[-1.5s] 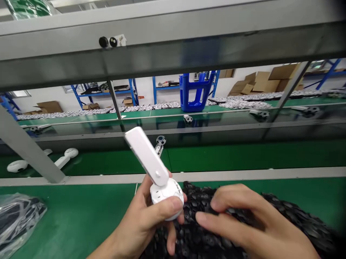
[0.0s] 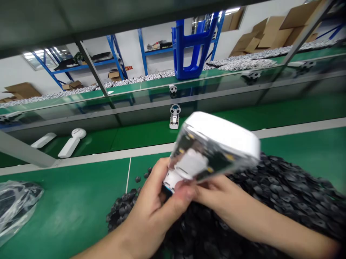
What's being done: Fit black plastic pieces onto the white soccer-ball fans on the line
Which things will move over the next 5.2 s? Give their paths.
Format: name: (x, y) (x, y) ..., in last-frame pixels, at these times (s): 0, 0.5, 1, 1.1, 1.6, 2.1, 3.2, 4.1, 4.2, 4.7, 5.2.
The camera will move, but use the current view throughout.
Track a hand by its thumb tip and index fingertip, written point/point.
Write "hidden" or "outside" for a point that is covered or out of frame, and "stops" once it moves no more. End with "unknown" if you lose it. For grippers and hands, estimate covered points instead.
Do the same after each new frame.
white soccer-ball fan: (197, 160) (157, 143) (154, 147) (156, 148) (163, 156) (166, 156) (161, 162) (169, 172) (168, 173) (143, 154) (170, 171)
black pentagon plastic piece: hidden (162, 157) (161, 157) (163, 159) (170, 169) (174, 176) hidden hidden hidden hidden hidden
black pentagon plastic piece: hidden hidden (178, 179) (180, 179) hidden hidden (161, 159) (174, 180) (174, 182) (127, 136) hidden
black pentagon plastic piece: hidden hidden hidden hidden hidden hidden (185, 182) hidden hidden hidden (168, 162)
left hand: (192, 181)/(193, 160) (182, 170)/(171, 151) (171, 170)/(171, 155) (176, 174)/(175, 157) (185, 188)/(183, 165) (197, 190)/(181, 162) (173, 176)/(169, 147) (206, 209)/(183, 154) (206, 213)/(181, 151) (144, 145)/(147, 141) (175, 176)/(169, 153)
right hand: (175, 179)/(164, 166) (206, 194)/(200, 203) (179, 178)/(180, 174) (177, 181)/(180, 178) (172, 190)/(162, 154) (174, 189)/(169, 154) (188, 185)/(181, 178) (175, 195)/(173, 148) (178, 199)/(174, 142) (206, 211)/(199, 220) (183, 195)/(188, 190)

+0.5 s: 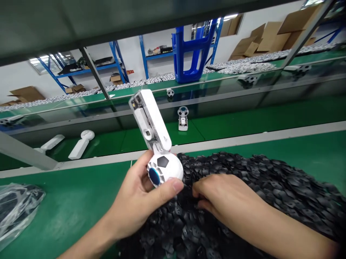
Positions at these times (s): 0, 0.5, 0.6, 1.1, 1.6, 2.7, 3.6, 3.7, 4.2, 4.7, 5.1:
white soccer-ball fan: (158, 147) (155, 151) (158, 152) (164, 160) (167, 160) (163, 166) (170, 176) (169, 177) (145, 158) (171, 175) (177, 180)
black pentagon plastic piece: (163, 161) (162, 161) (165, 163) (171, 173) (175, 180) hidden hidden hidden hidden hidden hidden
black pentagon plastic piece: hidden (179, 183) (181, 184) hidden hidden (163, 163) (175, 184) (175, 187) (129, 141) hidden hidden
black pentagon plastic piece: hidden hidden hidden hidden hidden (186, 187) hidden hidden hidden (169, 166) (174, 170)
left hand: (183, 175)/(172, 155) (173, 175)/(172, 160) (177, 178)/(175, 161) (186, 192)/(184, 169) (198, 195)/(182, 166) (175, 180)/(170, 151) (207, 214)/(184, 159) (207, 218)/(182, 156) (146, 150)/(149, 145) (176, 180)/(170, 157) (183, 189)/(181, 163)
right hand: (207, 199)/(202, 207) (180, 182)/(181, 179) (178, 185)/(181, 182) (173, 194)/(164, 158) (175, 193)/(170, 158) (189, 190)/(182, 183) (176, 200)/(174, 152) (180, 203)/(175, 147) (207, 216)/(201, 225) (184, 199)/(189, 194) (179, 196)/(190, 169)

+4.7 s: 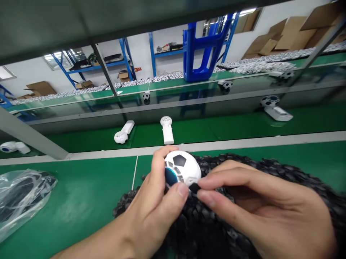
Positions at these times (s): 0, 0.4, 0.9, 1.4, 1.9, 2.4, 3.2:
white soccer-ball fan: (182, 170) (188, 175) (190, 179) (189, 184) (175, 182) (175, 181) (189, 188)
black pentagon plastic piece: (180, 160) (185, 164) (188, 169) (188, 171) (164, 144) hidden hidden
black pentagon plastic piece: (195, 188) (199, 189) (201, 192) (202, 194) (176, 163) (175, 153) (195, 165)
black pentagon plastic piece: hidden hidden hidden hidden hidden (207, 191) (197, 189)
left hand: (188, 174)/(180, 153) (195, 183)/(192, 158) (195, 184)/(195, 164) (218, 203)/(197, 164) (191, 175)/(179, 149) (175, 171)/(175, 138) (195, 187)/(186, 145)
right hand: (195, 193)/(202, 188) (191, 189)/(203, 163) (184, 192)/(182, 155) (190, 194)/(183, 151) (225, 206)/(216, 217) (241, 221)/(208, 200) (194, 187)/(204, 191)

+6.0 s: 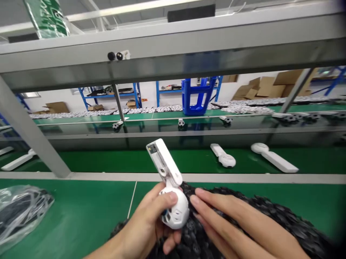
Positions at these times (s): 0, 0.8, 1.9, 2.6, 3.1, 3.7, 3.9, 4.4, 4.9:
white soccer-ball fan: (170, 187) (167, 183) (179, 190) (157, 166) (163, 176) (165, 182) (164, 183) (156, 172) (166, 187)
black pentagon plastic piece: hidden (186, 209) hidden (162, 172) hidden hidden hidden hidden hidden
black pentagon plastic piece: hidden hidden hidden hidden (180, 206) (166, 184) (162, 178) (154, 167) (171, 185)
left hand: (178, 188)/(181, 194) (180, 202)/(180, 178) (191, 207)/(193, 192) (175, 188)/(141, 147) (179, 209)/(186, 189) (196, 233)/(190, 203) (195, 226)/(187, 204) (168, 177)/(158, 163) (177, 200)/(173, 176)
right hand: (216, 222)/(192, 203) (189, 209)/(190, 212) unknown

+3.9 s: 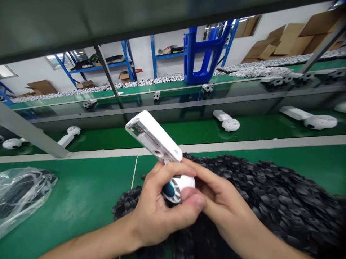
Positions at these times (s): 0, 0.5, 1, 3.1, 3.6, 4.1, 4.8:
white soccer-ball fan: (167, 158) (156, 146) (170, 162) hidden (174, 174) (185, 173) (195, 179)
black pentagon plastic piece: (164, 153) (153, 139) (176, 159) hidden hidden hidden hidden
black pentagon plastic piece: hidden hidden (189, 180) hidden (169, 157) (178, 165) (186, 168)
left hand: (207, 203)/(197, 179) (171, 150)/(158, 135) (184, 176)/(177, 149) unknown
right hand: (179, 184)/(171, 158) (194, 217)/(190, 224) (190, 179)/(187, 173) unknown

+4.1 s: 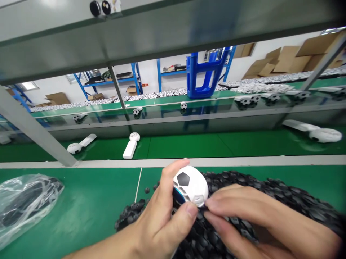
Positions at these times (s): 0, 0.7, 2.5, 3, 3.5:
white soccer-ball fan: (190, 187) (197, 193) (185, 204) (185, 202) (189, 201)
black pentagon plastic piece: (183, 178) (190, 182) hidden hidden hidden
black pentagon plastic piece: (204, 208) (206, 203) (187, 183) (184, 180) (189, 181)
left hand: (190, 205)/(187, 161) (211, 217)/(204, 171) (195, 203)/(192, 173) (192, 202)/(188, 169) (192, 207)/(187, 161)
right hand: (214, 207)/(208, 210) (191, 203)/(184, 167) unknown

